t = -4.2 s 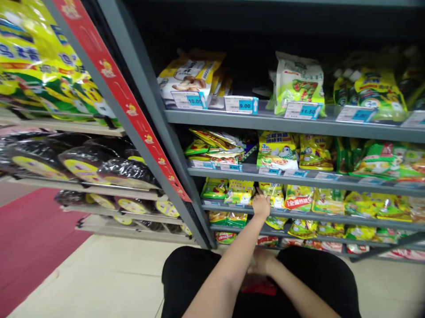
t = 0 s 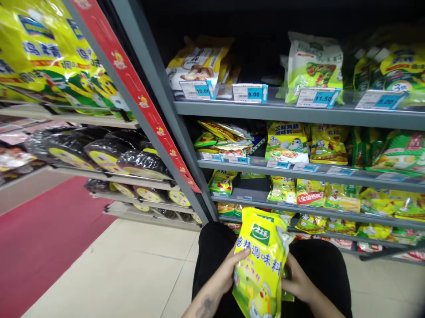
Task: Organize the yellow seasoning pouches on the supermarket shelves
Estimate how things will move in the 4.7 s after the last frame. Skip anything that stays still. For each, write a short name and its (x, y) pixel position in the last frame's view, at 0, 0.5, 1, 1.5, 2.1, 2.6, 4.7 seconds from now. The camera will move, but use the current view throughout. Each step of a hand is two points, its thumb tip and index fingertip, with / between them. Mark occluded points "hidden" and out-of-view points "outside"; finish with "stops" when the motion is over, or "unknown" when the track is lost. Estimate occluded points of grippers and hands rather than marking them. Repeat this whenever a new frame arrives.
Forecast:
yellow-green seasoning pouch: (286, 265) (276, 267) (278, 262) (273, 259) (269, 256) hidden (231, 244)
yellow chicken seasoning pouches: (259, 263) (249, 264) (251, 259) (250, 260) (244, 258) (241, 252) (224, 261)
left hand: (250, 250)/(255, 241) (239, 246)/(245, 244) (239, 248)/(238, 240) (239, 250)/(233, 241) (235, 243)/(236, 243) (233, 242)/(231, 240) (211, 253)/(214, 257)
right hand: (274, 283)/(270, 249) (270, 256)/(262, 246) (272, 254)/(268, 254) (271, 248)/(275, 250) (269, 241)/(271, 252) (260, 265)/(263, 225) unknown

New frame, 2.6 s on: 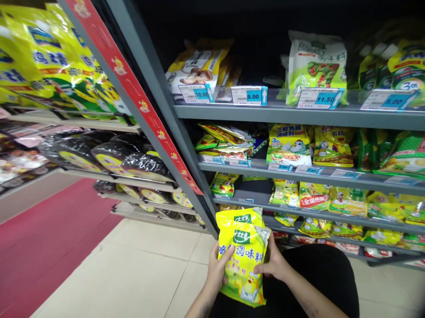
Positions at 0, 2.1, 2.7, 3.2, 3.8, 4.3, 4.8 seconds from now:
yellow-green seasoning pouch: hidden (232, 247) (235, 249) (243, 268) (235, 243) (233, 245) (225, 246)
yellow chicken seasoning pouches: (242, 256) (224, 265) (229, 268) (223, 285) (228, 273) (232, 275) (229, 277)
yellow chicken seasoning pouch: hidden hidden hidden (247, 220) (238, 226) (231, 226) (219, 230)
left hand: (233, 246)/(231, 243) (211, 256)/(214, 260) (217, 262)/(216, 259) (222, 281)/(218, 278) (196, 245)/(203, 245) (215, 244)/(211, 245) (208, 243)/(207, 251)

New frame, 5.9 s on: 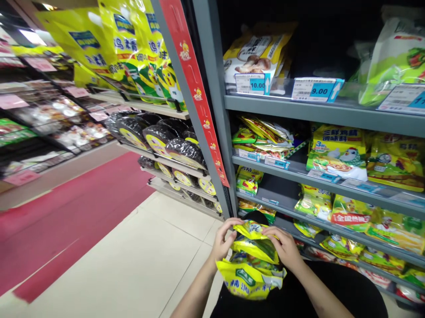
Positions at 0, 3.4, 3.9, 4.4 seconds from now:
yellow-green seasoning pouch: (252, 233) (246, 224) (256, 228) (253, 228)
yellow chicken seasoning pouches: (250, 278) (242, 256) (252, 264) (251, 263)
yellow chicken seasoning pouch: (254, 250) (248, 235) (258, 242) (254, 238)
yellow chicken seasoning pouch: hidden (276, 185) (277, 203) (244, 214)
left hand: (235, 232)/(241, 226) (233, 255)/(230, 233) (243, 260)/(243, 232) (238, 260)/(229, 222)
right hand: (269, 236)/(263, 237) (286, 181)/(285, 182) (279, 223)/(278, 213) (261, 221)/(258, 214)

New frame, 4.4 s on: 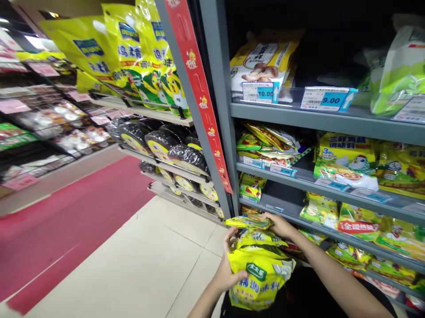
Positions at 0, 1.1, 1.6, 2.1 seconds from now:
yellow-green seasoning pouch: (259, 239) (259, 237) (258, 238) (248, 245)
yellow chicken seasoning pouches: (259, 277) (258, 272) (255, 274) (243, 284)
yellow chicken seasoning pouch: (261, 250) (260, 245) (260, 246) (247, 253)
yellow chicken seasoning pouch: (248, 223) (257, 221) (261, 223) (250, 224)
left hand: (245, 275)/(234, 232) (248, 260)/(241, 223) (246, 259)/(246, 234) (231, 272)/(233, 244)
right hand: (266, 229)/(263, 223) (266, 230)/(260, 228) (280, 231)/(276, 220) (257, 232)/(256, 212)

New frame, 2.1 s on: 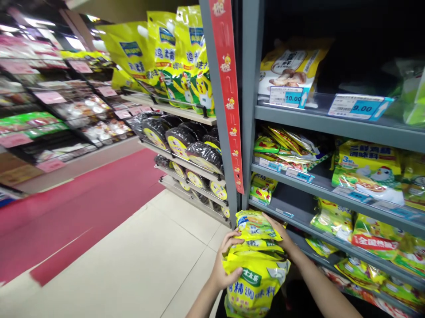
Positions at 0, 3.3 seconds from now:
yellow-green seasoning pouch: (257, 246) (242, 238)
yellow chicken seasoning pouches: (253, 284) (241, 264)
yellow chicken seasoning pouch: (258, 226) (242, 228)
left hand: (242, 271)/(243, 243) (227, 258)/(227, 232)
right hand: (265, 235)/(264, 214) (277, 210)/(273, 203)

